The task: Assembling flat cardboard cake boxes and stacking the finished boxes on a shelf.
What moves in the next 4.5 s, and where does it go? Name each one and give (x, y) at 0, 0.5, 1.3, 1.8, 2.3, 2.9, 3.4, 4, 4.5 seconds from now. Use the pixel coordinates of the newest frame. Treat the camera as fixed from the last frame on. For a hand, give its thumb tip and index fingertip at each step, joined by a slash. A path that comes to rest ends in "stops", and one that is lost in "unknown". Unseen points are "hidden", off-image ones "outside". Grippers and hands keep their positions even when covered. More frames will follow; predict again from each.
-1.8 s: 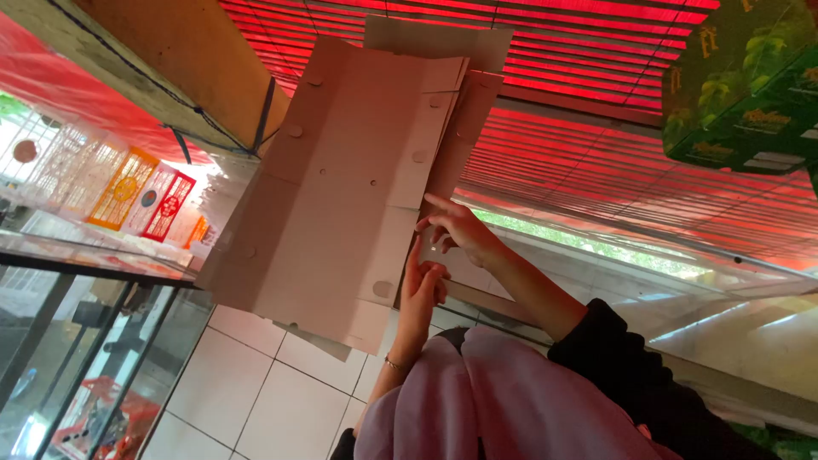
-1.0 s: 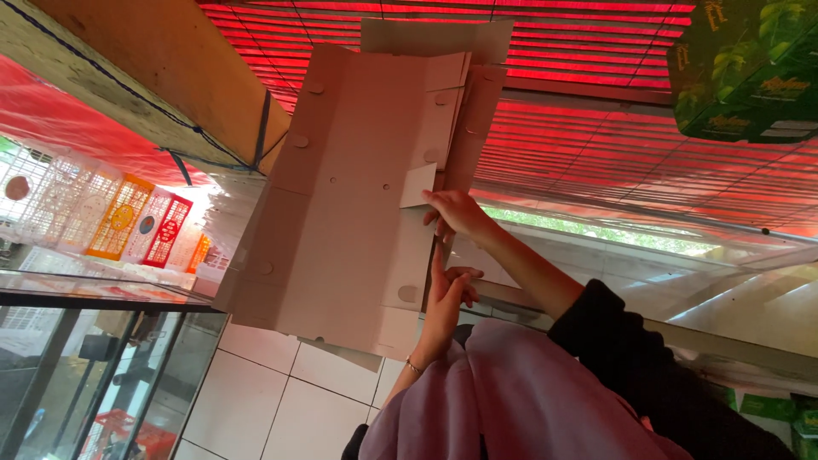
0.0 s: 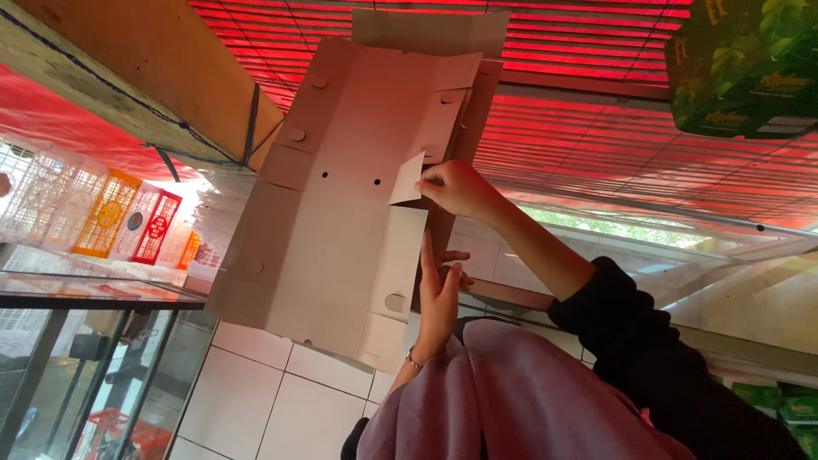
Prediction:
green printed cardboard cake box: (350, 185) (346, 170) (516, 171) (525, 172) (549, 164) (553, 159) (559, 159) (568, 160) (565, 163)
left hand: (455, 266)/(427, 230) (457, 261)/(455, 249) (521, 353)/(548, 345) (445, 267)/(433, 243) (478, 253)/(469, 234) (470, 246)/(470, 238) (511, 262)/(498, 238) (525, 268)/(513, 241) (538, 277)/(516, 243)
right hand: (418, 186)/(424, 192) (427, 152)/(437, 165) (617, 153)/(619, 156) (569, 235)/(569, 213) (486, 336)/(487, 277) (524, 299)/(534, 281) (529, 277)/(531, 253) (537, 276)/(540, 251) (532, 264)/(531, 262)

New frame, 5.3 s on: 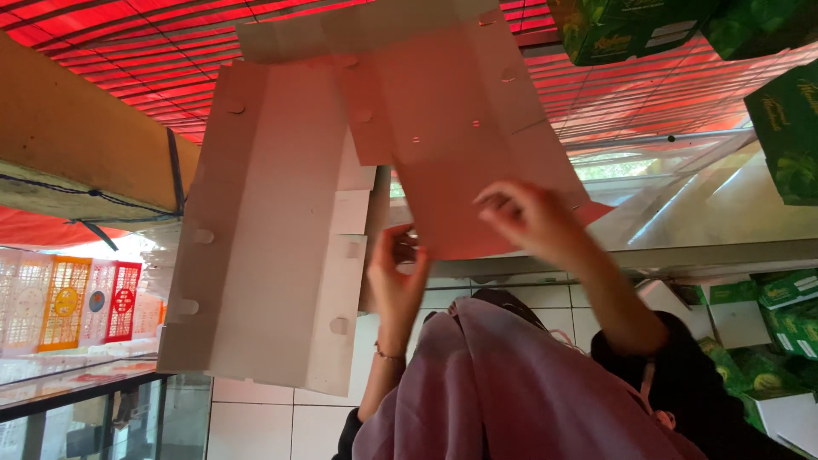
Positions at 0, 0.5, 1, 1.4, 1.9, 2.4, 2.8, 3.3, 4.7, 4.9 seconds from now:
green printed cardboard cake box: (454, 138) (434, 142) (424, 147) (418, 149) (416, 150) (412, 152) (415, 155) (415, 155) (464, 156) (466, 158)
left hand: (422, 247)/(412, 228) (436, 263)/(412, 237) (511, 270)/(496, 271) (472, 245)/(454, 241) (459, 261)/(451, 223) (459, 270)/(459, 233) (473, 259)/(456, 249) (476, 269)/(470, 254) (426, 233)/(418, 214) (424, 236)/(420, 218)
right hand: (485, 217)/(483, 204) (552, 211)/(552, 212) (521, 232)/(527, 235) (507, 231)/(511, 216) (482, 236)/(492, 216) (470, 242)/(475, 227) (476, 249)/(463, 223) (483, 254)/(477, 241) (603, 194)/(571, 191) (597, 190)/(565, 187)

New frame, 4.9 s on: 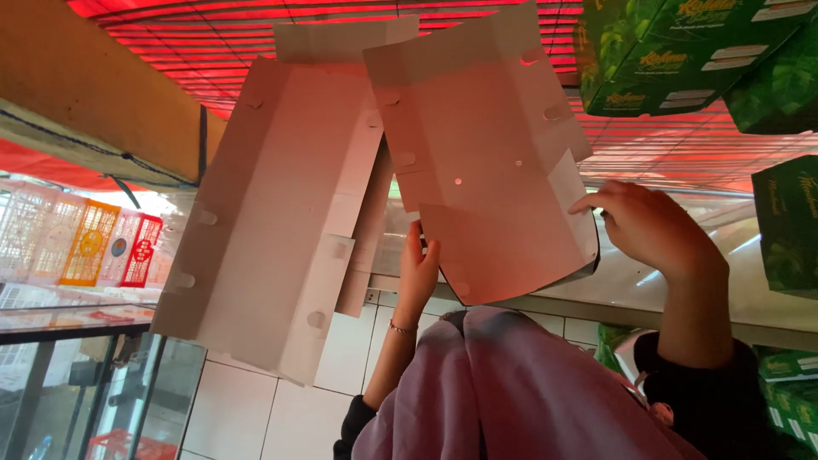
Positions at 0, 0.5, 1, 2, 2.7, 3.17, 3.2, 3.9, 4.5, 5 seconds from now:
green printed cardboard cake box: (486, 169) (464, 179) (433, 223) (429, 131) (468, 171) (473, 186) (472, 186) (484, 183) (514, 167) (522, 204)
left hand: (435, 240)/(433, 221) (385, 229)/(388, 205) (354, 256)/(376, 215) (361, 221)/(330, 197) (406, 213)/(393, 183) (412, 224)/(414, 181) (413, 225)/(414, 182) (414, 212)/(402, 196) (420, 202)/(408, 186) (423, 196)/(406, 177)
right hand: (610, 217)/(579, 210) (564, 175)/(533, 156) (408, 199)/(365, 162) unknown

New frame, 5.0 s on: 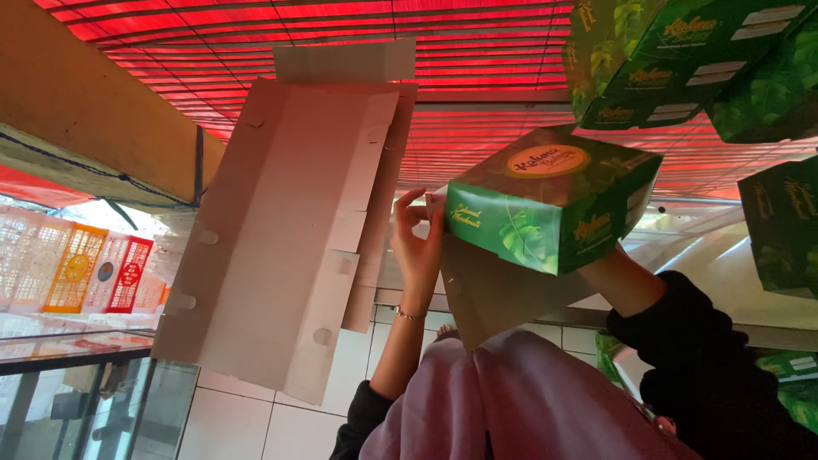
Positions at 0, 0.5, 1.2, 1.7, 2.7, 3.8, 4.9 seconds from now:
green printed cardboard cake box: (537, 217) (543, 219) (535, 226) (497, 204) (489, 190) (458, 156) (448, 165)
left hand: (439, 209)/(422, 191) (444, 211)/(426, 193) (455, 241)/(427, 196) (419, 226)/(412, 211) (418, 213)/(407, 206) (498, 183)/(468, 186) (481, 153)/(473, 136)
right hand: (453, 220)/(448, 202) (483, 234)/(478, 222) (446, 216)/(440, 213) (437, 213)/(430, 215) (438, 217)/(427, 200) (536, 174)/(558, 140) (549, 183)/(556, 170)

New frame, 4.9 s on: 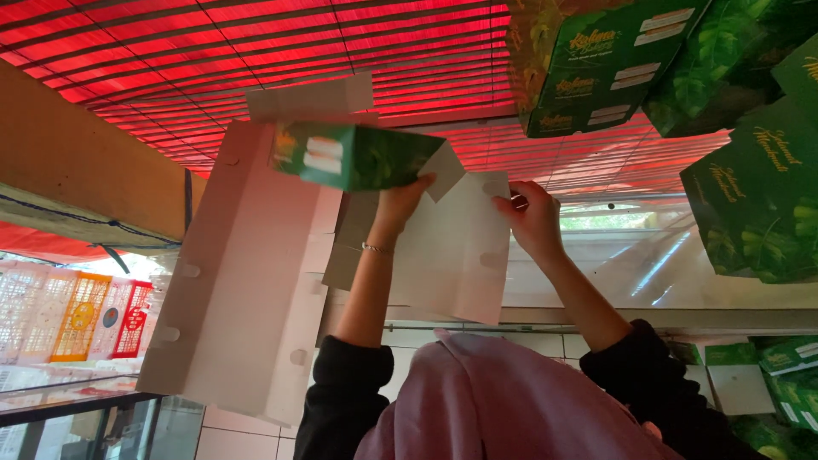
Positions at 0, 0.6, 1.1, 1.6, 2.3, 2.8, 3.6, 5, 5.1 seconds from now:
green printed cardboard cake box: (403, 192) (395, 214) (392, 215) (393, 224) (396, 219) (395, 215) (401, 223) (424, 229) (427, 227)
left hand: (434, 177)/(425, 162) (459, 204)/(452, 194) (455, 202)/(449, 193) (472, 206)/(460, 181) (464, 210)/(462, 194) (458, 212)/(460, 200) (435, 195)/(448, 181) (434, 250)/(428, 228) (422, 256)/(416, 229)
right hand: (496, 200)/(503, 188) (479, 194)/(480, 196) (472, 192)/(475, 188) (473, 184)/(475, 188) (473, 185)/(474, 195) (463, 198)/(480, 191) (468, 201)/(480, 195) (476, 176)/(484, 172) (478, 174)/(485, 170)

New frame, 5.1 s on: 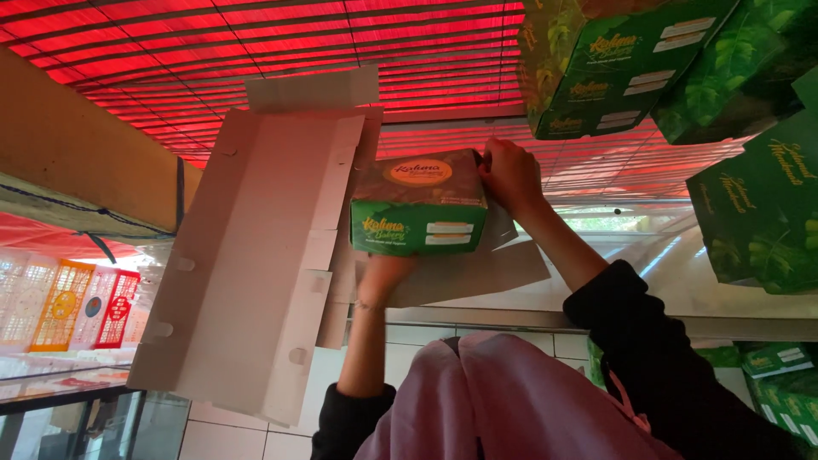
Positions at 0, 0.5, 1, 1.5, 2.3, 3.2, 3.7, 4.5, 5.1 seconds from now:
green printed cardboard cake box: (428, 217) (420, 206) (426, 203) (432, 192) (432, 181) (446, 178) (446, 180) (455, 176) (463, 173)
left hand: (422, 246)/(417, 219) (364, 215)/(362, 206) (371, 207)/(380, 202) (396, 219)/(385, 192) (390, 216)/(382, 193) (410, 215)/(399, 191) (417, 216)/(402, 197) (426, 225)/(398, 196) (422, 222)/(400, 194)
right hand: (482, 164)/(490, 160) (480, 156)/(481, 150) (498, 172)/(499, 159) (402, 305)/(406, 265) (424, 241)/(431, 221) (422, 225)/(422, 184) (424, 230)/(429, 194) (424, 217)/(430, 172) (421, 217)/(428, 187)

